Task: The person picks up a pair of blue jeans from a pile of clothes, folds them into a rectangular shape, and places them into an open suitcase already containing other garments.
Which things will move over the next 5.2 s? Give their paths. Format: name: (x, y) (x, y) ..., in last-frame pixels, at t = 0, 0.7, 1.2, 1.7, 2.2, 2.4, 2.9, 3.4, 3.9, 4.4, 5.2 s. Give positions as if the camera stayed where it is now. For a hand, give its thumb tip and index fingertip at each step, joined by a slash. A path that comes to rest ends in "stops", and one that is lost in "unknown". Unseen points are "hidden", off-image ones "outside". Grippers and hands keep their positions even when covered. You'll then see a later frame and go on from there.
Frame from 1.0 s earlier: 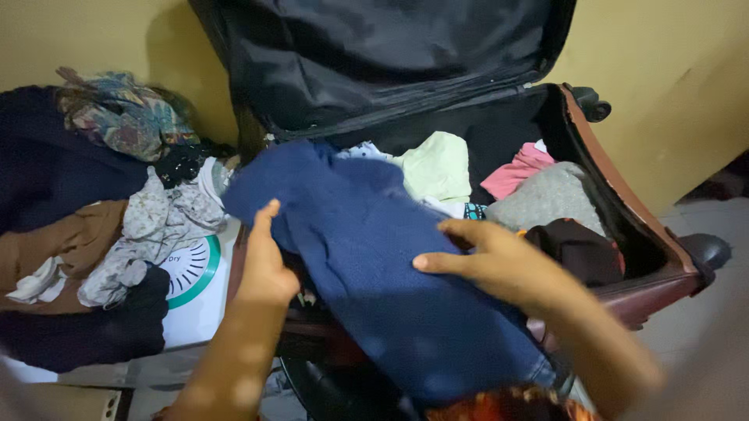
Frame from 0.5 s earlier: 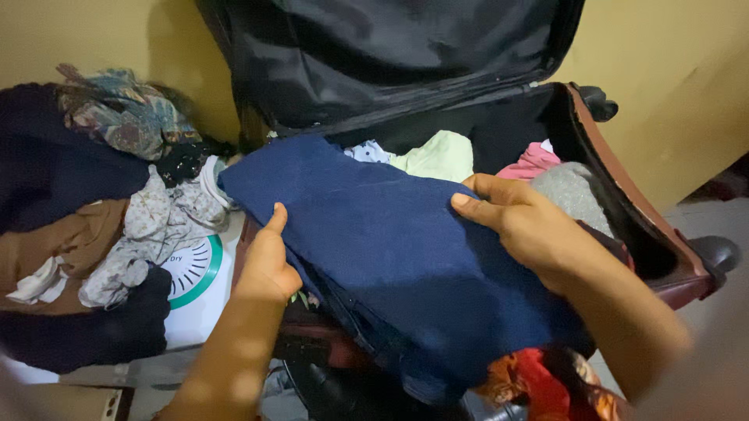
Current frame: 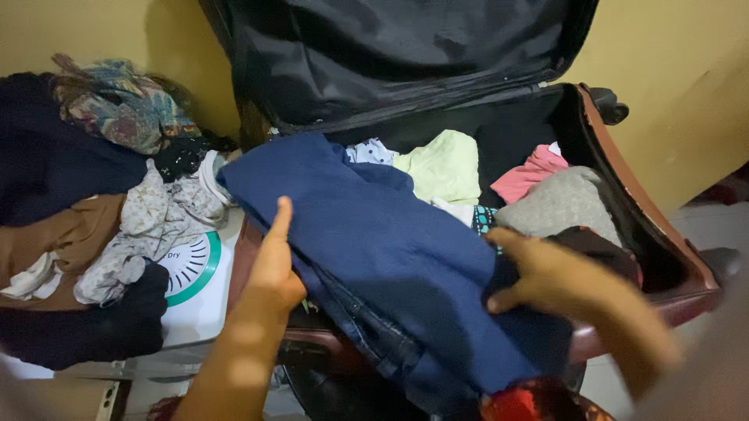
blue jeans: (392, 263) (379, 130) (383, 189) (404, 236) (415, 226) (416, 249) (434, 238) (468, 286) (439, 242) (558, 169) (510, 200)
left hand: (288, 205)/(314, 210) (273, 96)/(326, 68) (393, 217)/(417, 202) (410, 278)/(431, 264) (292, 242)/(310, 240) (320, 287)/(306, 279) (457, 272)/(446, 119) (466, 222)/(463, 182) (402, 172)/(329, 185) (393, 227)/(396, 229) (332, 175)/(319, 141)
right hand: (486, 303)/(476, 241) (497, 179)/(528, 169) (475, 217)/(441, 220) (496, 240)/(463, 246) (518, 244)/(493, 242) (506, 244)/(489, 245) (517, 248)/(490, 215) (583, 188)/(528, 185) (522, 202)/(485, 217) (619, 164)/(618, 162) (549, 205)/(541, 145)

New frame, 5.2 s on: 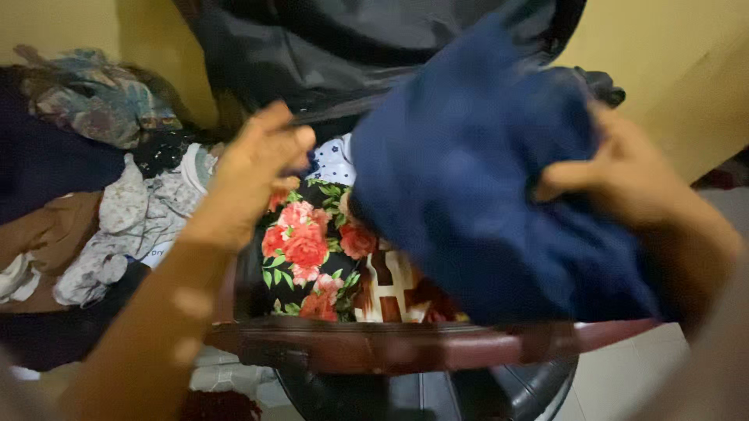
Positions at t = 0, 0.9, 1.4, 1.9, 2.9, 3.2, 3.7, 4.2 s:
blue jeans: (497, 187) (386, 198) (392, 213) (406, 221) (402, 211) (392, 208) (376, 186) (366, 180)
left hand: (311, 163)/(300, 127) (387, 173)/(351, 129) (381, 229)/(363, 161) (384, 269)/(383, 190) (391, 289)/(386, 187) (385, 283)/(377, 183) (387, 254)/(346, 187) (378, 253)/(340, 203)
right hand: (537, 192)/(530, 129) (413, 197)/(412, 152) (441, 236)/(416, 186) (506, 248)/(458, 212) (432, 304)/(405, 202) (427, 295)/(399, 200) (420, 233)/(401, 179) (413, 248)/(402, 183)

